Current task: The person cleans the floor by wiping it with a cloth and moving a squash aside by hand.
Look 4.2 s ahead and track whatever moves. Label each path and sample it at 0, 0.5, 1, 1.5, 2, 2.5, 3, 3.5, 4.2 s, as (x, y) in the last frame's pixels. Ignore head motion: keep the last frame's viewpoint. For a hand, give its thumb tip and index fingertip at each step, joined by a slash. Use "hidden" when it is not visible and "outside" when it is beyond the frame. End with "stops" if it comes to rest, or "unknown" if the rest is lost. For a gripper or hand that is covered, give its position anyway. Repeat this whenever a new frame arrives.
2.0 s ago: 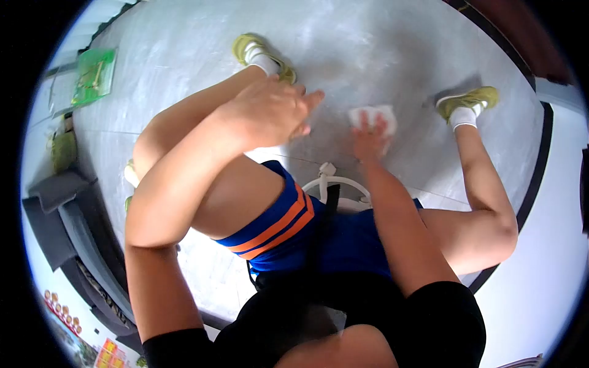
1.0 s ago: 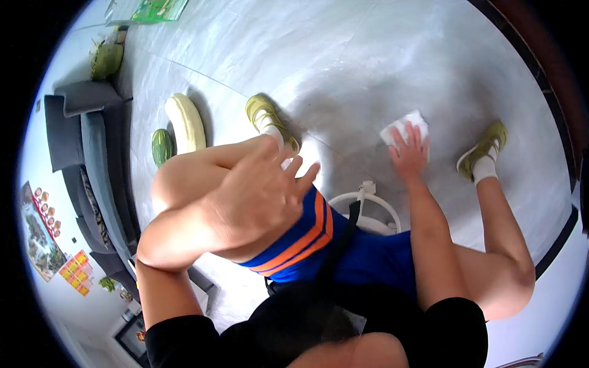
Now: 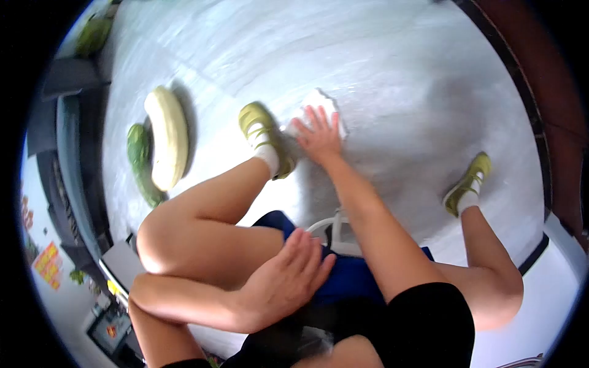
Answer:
white cleaning cloth: (319, 116) (432, 126) (429, 84) (315, 122) (439, 108) (473, 124) (445, 101) (410, 82) (414, 60)
left hand: (309, 280)/(330, 255) (309, 283)/(335, 258) (324, 273)/(345, 249) (336, 269)/(353, 240) (363, 242)/(376, 212) (220, 201)/(219, 114) (166, 106)/(153, 120) (194, 123)/(163, 113) (209, 142)/(175, 133)
right hand: (300, 137)/(296, 118) (411, 124)/(428, 112) (418, 76)/(423, 67) (308, 141)/(298, 130) (422, 110)/(429, 96) (462, 113)/(473, 112) (431, 96)/(442, 87) (396, 82)/(404, 68) (402, 61)/(406, 47)

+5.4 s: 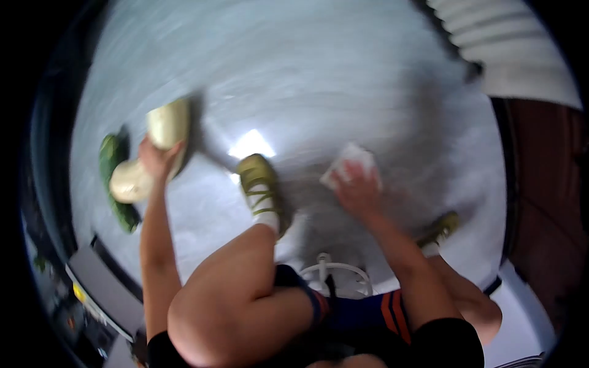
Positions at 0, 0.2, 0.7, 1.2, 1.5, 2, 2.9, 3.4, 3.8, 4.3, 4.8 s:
white cleaning cloth: (352, 168) (365, 163) (455, 107) (315, 162) (379, 145) (311, 206) (325, 224) (376, 213) (420, 183) (350, 193) (321, 252)
left hand: (181, 143)/(156, 132) (164, 139)/(139, 132) (162, 139)/(136, 133) (162, 149)/(144, 138) (129, 198)/(128, 184) outside/(236, 349) (302, 364)/(314, 349) (298, 363)/(309, 349) (276, 361)/(293, 350) (273, 363)/(288, 352) outside
right hand: (337, 190)/(335, 172) (354, 182)/(349, 164) (441, 93)/(451, 87) (300, 183)/(292, 167) (365, 158)/(364, 141) (298, 224)/(293, 209) (307, 236)/(311, 219) (361, 214)/(371, 201) (410, 174)/(421, 164) (336, 206)/(329, 198) (300, 264)/(301, 250)

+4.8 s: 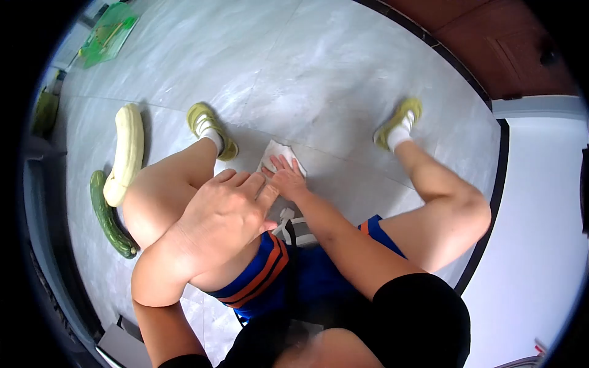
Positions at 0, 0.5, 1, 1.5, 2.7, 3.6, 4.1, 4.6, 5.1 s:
white cleaning cloth: (282, 161) (336, 128) (369, 154) (334, 142) (303, 157) (328, 164) (340, 174) (338, 173) (343, 170)
left hand: (268, 224)/(276, 176) (290, 232)/(308, 193) (306, 222)/(323, 186) (302, 211)/(317, 176) (277, 206)/(276, 170) (329, 218)/(343, 207) (327, 202)/(328, 197) (331, 218)/(336, 198) (337, 215)/(340, 209)
right hand: (271, 184)/(262, 168) (324, 140)/(327, 124) (352, 157)/(363, 144) (317, 151)/(321, 136) (294, 168)/(290, 160) (358, 151)/(330, 133) (363, 155)/(331, 138) (376, 158)/(335, 138) (387, 165)/(340, 138)

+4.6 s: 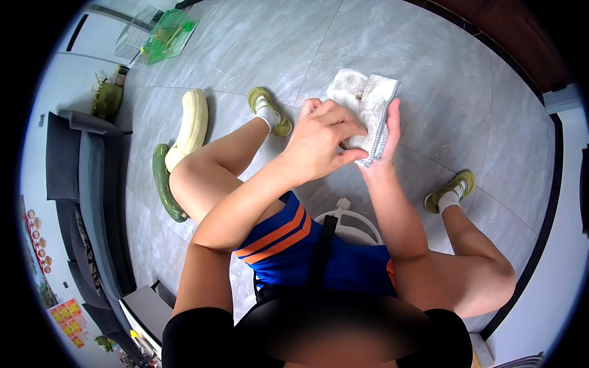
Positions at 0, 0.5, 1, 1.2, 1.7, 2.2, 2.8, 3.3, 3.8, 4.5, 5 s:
white cleaning cloth: (364, 110) (369, 108) (364, 112) (351, 112) (343, 146) (339, 132) (339, 114) (416, 109) (392, 119) (348, 115) (390, 126)
left hand: (359, 158)/(362, 133) (367, 156)/(368, 146) (332, 106)/(336, 104) (294, 62)/(300, 65) (327, 76)/(333, 83) (326, 125)/(326, 100) (332, 97)/(341, 98) (288, 96)/(295, 81) (269, 134)/(264, 105) (270, 157)/(274, 120) (266, 179)/(277, 137)
right hand: (402, 99)/(360, 81) (415, 106)/(366, 84) (391, 102)/(366, 86) (382, 106)/(357, 88) (375, 119)/(339, 111) (360, 113)/(327, 109) (370, 104)/(358, 93) (416, 102)/(421, 100) (386, 133)/(388, 117) (342, 127)/(346, 113) (374, 135)/(379, 120)

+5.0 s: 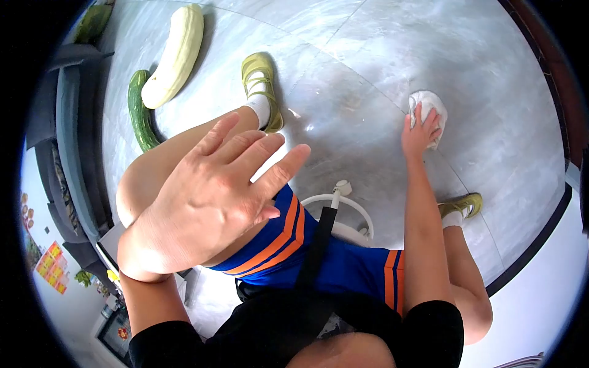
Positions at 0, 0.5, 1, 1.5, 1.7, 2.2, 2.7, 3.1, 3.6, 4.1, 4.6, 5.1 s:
white cleaning cloth: (428, 116) (317, 100) (337, 84) (449, 161) (422, 141) (357, 94) (352, 20) (307, 106) (412, 110) (301, 156) (387, 178) (356, 191)
left hand: (269, 216)/(300, 151) (270, 223)/(314, 164) (271, 223)/(317, 162) (266, 232)/(311, 190) (275, 234)/(323, 211) (267, 232)/(305, 196) (245, 246)/(289, 223) (248, 265)/(292, 242) (262, 275)/(291, 263) (269, 257)/(289, 233) (284, 255)/(307, 224) (280, 280)/(312, 266)
right hand: (406, 117)/(418, 103) (298, 117)/(298, 100) (328, 103)/(322, 82) (440, 160)/(451, 151) (406, 143)/(418, 133) (343, 110)/(345, 89) (344, 23)/(343, 10) (290, 132)/(288, 111) (392, 105)/(407, 94) (288, 173)/(284, 155) (379, 178)/(390, 165) (337, 197)/(346, 184)

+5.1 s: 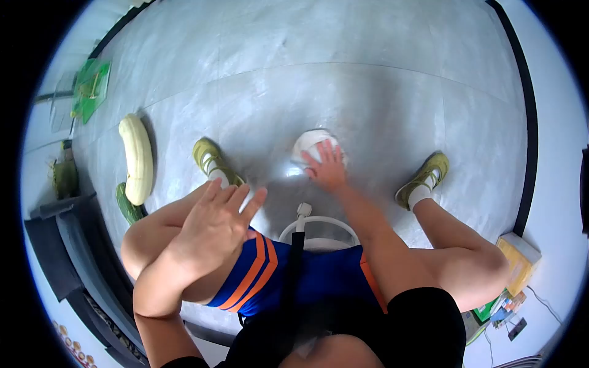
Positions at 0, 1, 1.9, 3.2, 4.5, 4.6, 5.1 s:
white cleaning cloth: (317, 151) (330, 67) (432, 107) (412, 149) (345, 186) (309, 193) (406, 187)
left hand: (250, 232)/(262, 190) (275, 195)/(288, 155) (266, 190)/(278, 153) (284, 245)/(302, 215) (281, 267)/(298, 244) (279, 267)/(295, 245) (266, 269)/(279, 246)
right hand: (308, 169)/(303, 151) (318, 76)/(318, 62) (420, 103)/(432, 98) (395, 144)/(412, 137) (330, 198)/(339, 183) (300, 207)/(302, 191) (395, 188)/(406, 176)

